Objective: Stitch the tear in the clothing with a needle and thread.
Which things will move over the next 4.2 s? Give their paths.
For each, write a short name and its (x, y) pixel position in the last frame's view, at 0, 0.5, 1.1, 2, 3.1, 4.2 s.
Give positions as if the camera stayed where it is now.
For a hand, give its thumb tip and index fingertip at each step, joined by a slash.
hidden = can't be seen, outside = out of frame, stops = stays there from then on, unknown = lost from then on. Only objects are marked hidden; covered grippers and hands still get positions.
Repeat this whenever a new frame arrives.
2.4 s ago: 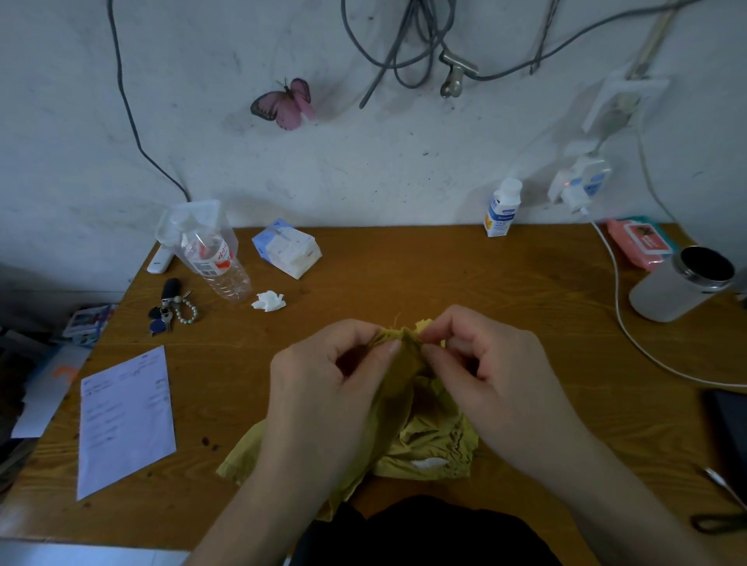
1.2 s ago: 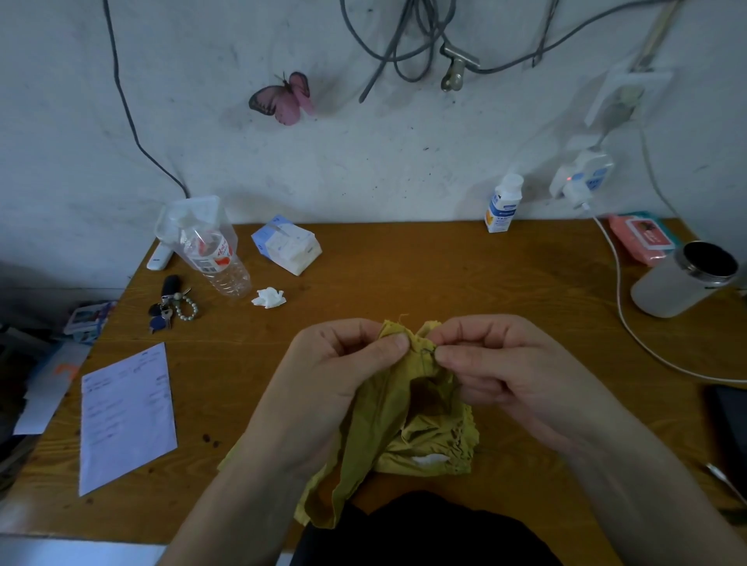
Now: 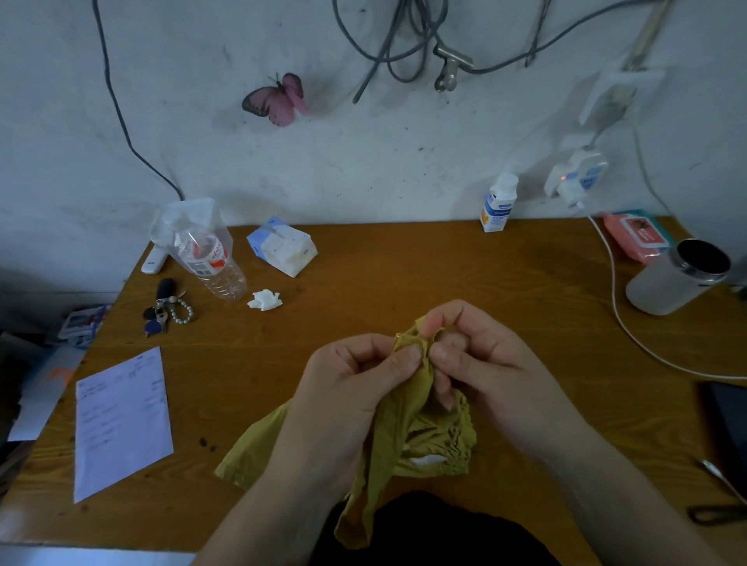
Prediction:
sewing needle with dark thread: (427, 341) (418, 344) (408, 348) hidden (411, 322) hidden
left hand: (429, 357)/(441, 367) (425, 359)/(432, 374) (415, 353)/(428, 357) (412, 348)/(425, 356) (406, 335)/(421, 350) (408, 356)/(424, 374)
right hand: (428, 346)/(416, 340) (419, 332)/(417, 338) (412, 341)/(405, 330) (410, 329)/(407, 332) (418, 319)/(409, 326) (428, 312)/(410, 328)

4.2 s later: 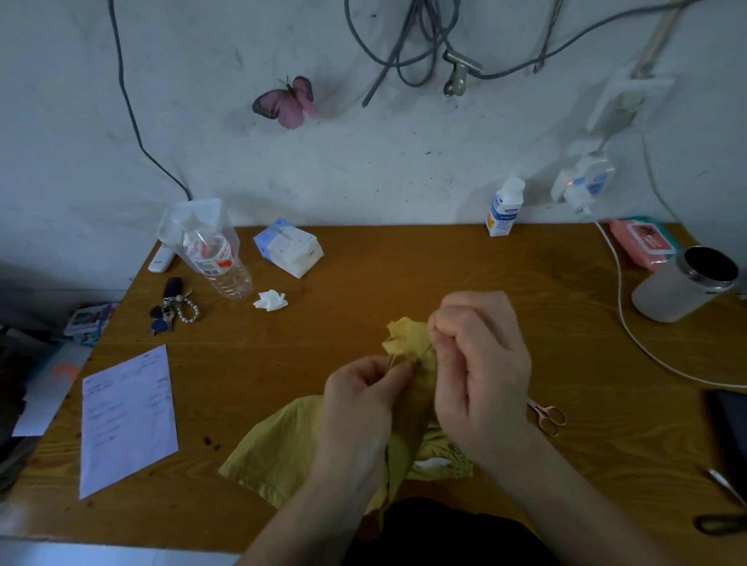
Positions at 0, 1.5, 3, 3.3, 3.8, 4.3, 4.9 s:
mustard yellow garment: (403, 426) (373, 399) (384, 415) (385, 416) (387, 418) (397, 421) (407, 427)
sewing needle with dark thread: hidden (571, 296) (404, 343) (404, 344) (405, 346) (411, 348) (415, 348)
left hand: (417, 358)/(433, 377) (317, 308)/(330, 309) (386, 345)/(398, 338) (385, 348)/(400, 343) (385, 349)/(403, 344) (398, 347)/(410, 340) (405, 353)/(412, 343)
right hand: (439, 315)/(420, 330) (571, 311)/(560, 320) (411, 342)/(399, 349) (411, 345)/(399, 352) (411, 347)/(399, 355) (410, 355)/(392, 355) (410, 352)/(404, 357)

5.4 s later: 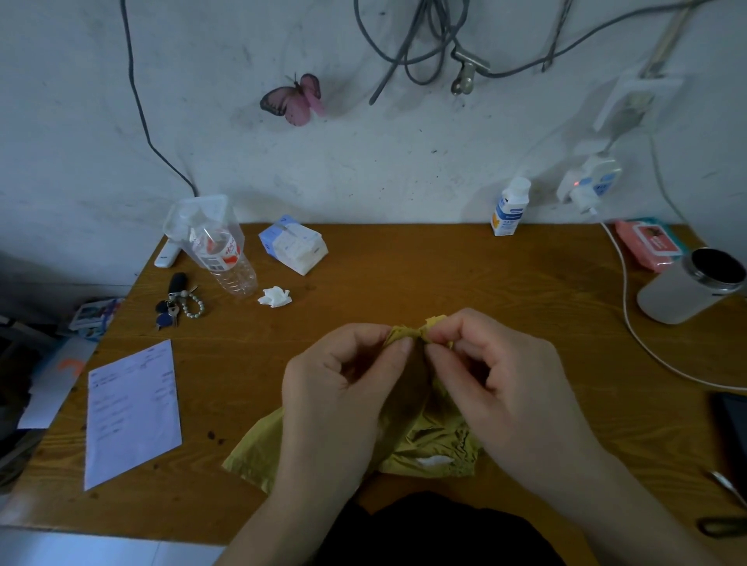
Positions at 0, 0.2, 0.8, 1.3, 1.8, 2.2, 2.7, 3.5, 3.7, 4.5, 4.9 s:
mustard yellow garment: (406, 418) (404, 415) (402, 421) (407, 426) (408, 430) (406, 421) (409, 425) (403, 422) (408, 435) (380, 397) (376, 398)
sewing needle with dark thread: (424, 343) (426, 343) (439, 354) (440, 366) (415, 357) (411, 352) hidden hidden hidden (544, 299) (550, 333)
left hand: (422, 343)/(427, 338) (407, 347)/(425, 334) (430, 358)/(431, 370) (434, 375)/(436, 379) (436, 374)/(449, 377) (427, 368)/(438, 362) (433, 350)/(441, 353) (420, 342)/(434, 354) (434, 365)/(447, 375) (344, 310)/(363, 311) (337, 305)/(351, 300)
right hand: (419, 347)/(414, 354) (423, 349)/(416, 360) (442, 362)/(431, 370) (441, 369)/(439, 385) (423, 354)/(429, 350) (418, 349)/(413, 326) (422, 332)/(415, 340) (422, 325)/(416, 328) (420, 320)/(407, 327) (538, 317)/(525, 338) (547, 353)/(535, 368)

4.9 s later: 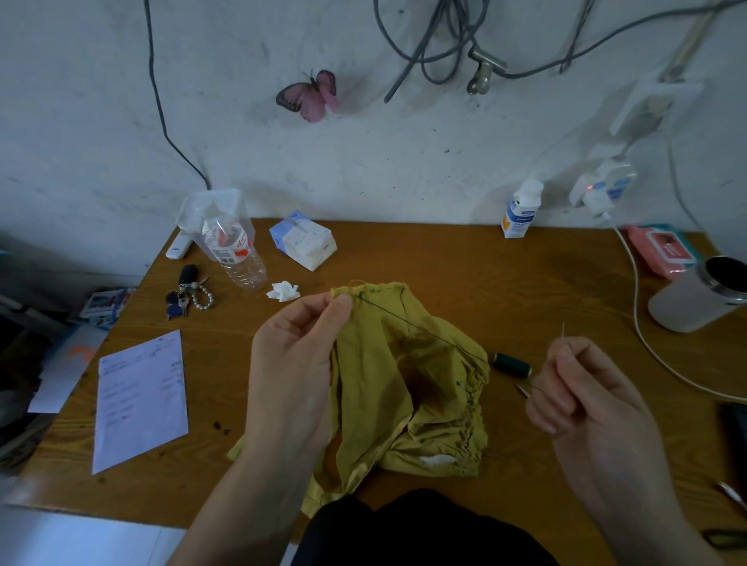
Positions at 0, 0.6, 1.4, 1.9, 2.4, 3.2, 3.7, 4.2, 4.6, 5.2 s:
mustard yellow garment: (388, 391) (399, 393) (408, 404) (409, 404) (410, 404) (423, 412) (430, 418) (425, 419) (436, 419) (432, 413)
sewing needle with dark thread: (563, 334) (514, 319) (418, 328) (418, 331) (418, 330) (430, 345) (435, 356) (433, 351) (432, 347) (430, 342)
left hand: (351, 298)/(365, 294) (373, 302)/(391, 297) (401, 313)/(408, 307) (407, 319)/(416, 315) (407, 321)/(415, 314) (412, 335)/(419, 322) (424, 350)/(434, 331) (422, 346)/(436, 330) (434, 358)/(437, 347) (424, 343)/(428, 327)
right hand: (559, 353)/(547, 368) (516, 338)/(496, 360) (428, 335)/(417, 341) (427, 337)/(416, 345) (426, 336)/(416, 343) (438, 344)/(421, 357) (439, 356)/(423, 368) (428, 358)/(423, 375) (437, 362)/(431, 377) (430, 365)/(432, 381)

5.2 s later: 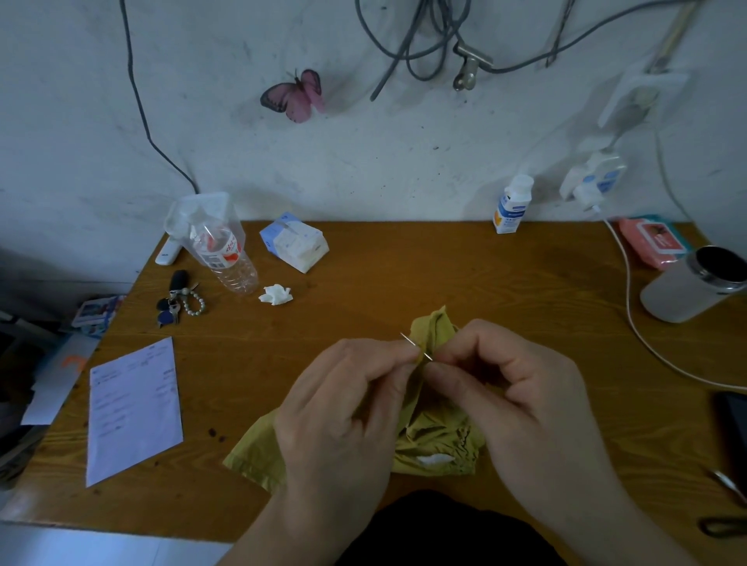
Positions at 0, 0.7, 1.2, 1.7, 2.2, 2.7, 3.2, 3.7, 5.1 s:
mustard yellow garment: (420, 420) (421, 416) (424, 424) (429, 424) (435, 424) (423, 422) (436, 441) (412, 424) (433, 424)
sewing needle with dark thread: (417, 347) (402, 323) (427, 334) (432, 332) (435, 318) (437, 304) (454, 310) (484, 273) hidden
left hand: (410, 348)/(413, 332) (414, 346)/(425, 327) (435, 353)/(440, 343) (435, 367)/(453, 360) (432, 356)/(454, 358) (425, 346)/(444, 346) (452, 380)/(460, 385) (420, 362)/(442, 362) (445, 378)/(465, 353)
right hand: (417, 371)/(419, 387) (410, 357)/(418, 384) (438, 332)/(407, 344) (437, 321)/(428, 348) (439, 324)/(436, 352) (422, 319)/(423, 347) (444, 316)/(449, 326) (476, 269)/(477, 272) (471, 276)/(460, 292)

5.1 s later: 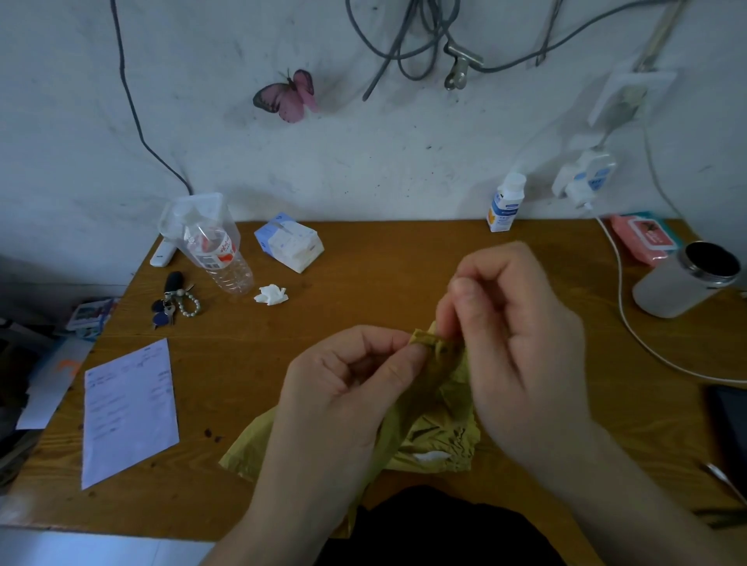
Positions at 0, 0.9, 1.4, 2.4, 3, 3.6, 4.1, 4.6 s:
mustard yellow garment: (420, 414) (413, 406) (410, 410) (414, 419) (419, 433) (411, 412) (417, 420) (424, 415)
sewing needle with dark thread: hidden (441, 332) (444, 348) (454, 362) (453, 374) hidden hidden (452, 350)
left hand: (431, 368)/(452, 345) (413, 356)/(435, 345) (435, 352)/(435, 357) (434, 371)/(442, 377) (446, 390)/(458, 396) (425, 361)/(440, 371) (432, 373)/(455, 377) (439, 363)/(468, 368)
right hand: (458, 270)/(447, 286) (459, 330)/(431, 337) (458, 339)/(431, 353) (455, 353)/(433, 370) (464, 362)/(443, 381) (462, 346)/(442, 350) (461, 354)/(447, 370) (459, 348)/(437, 361)

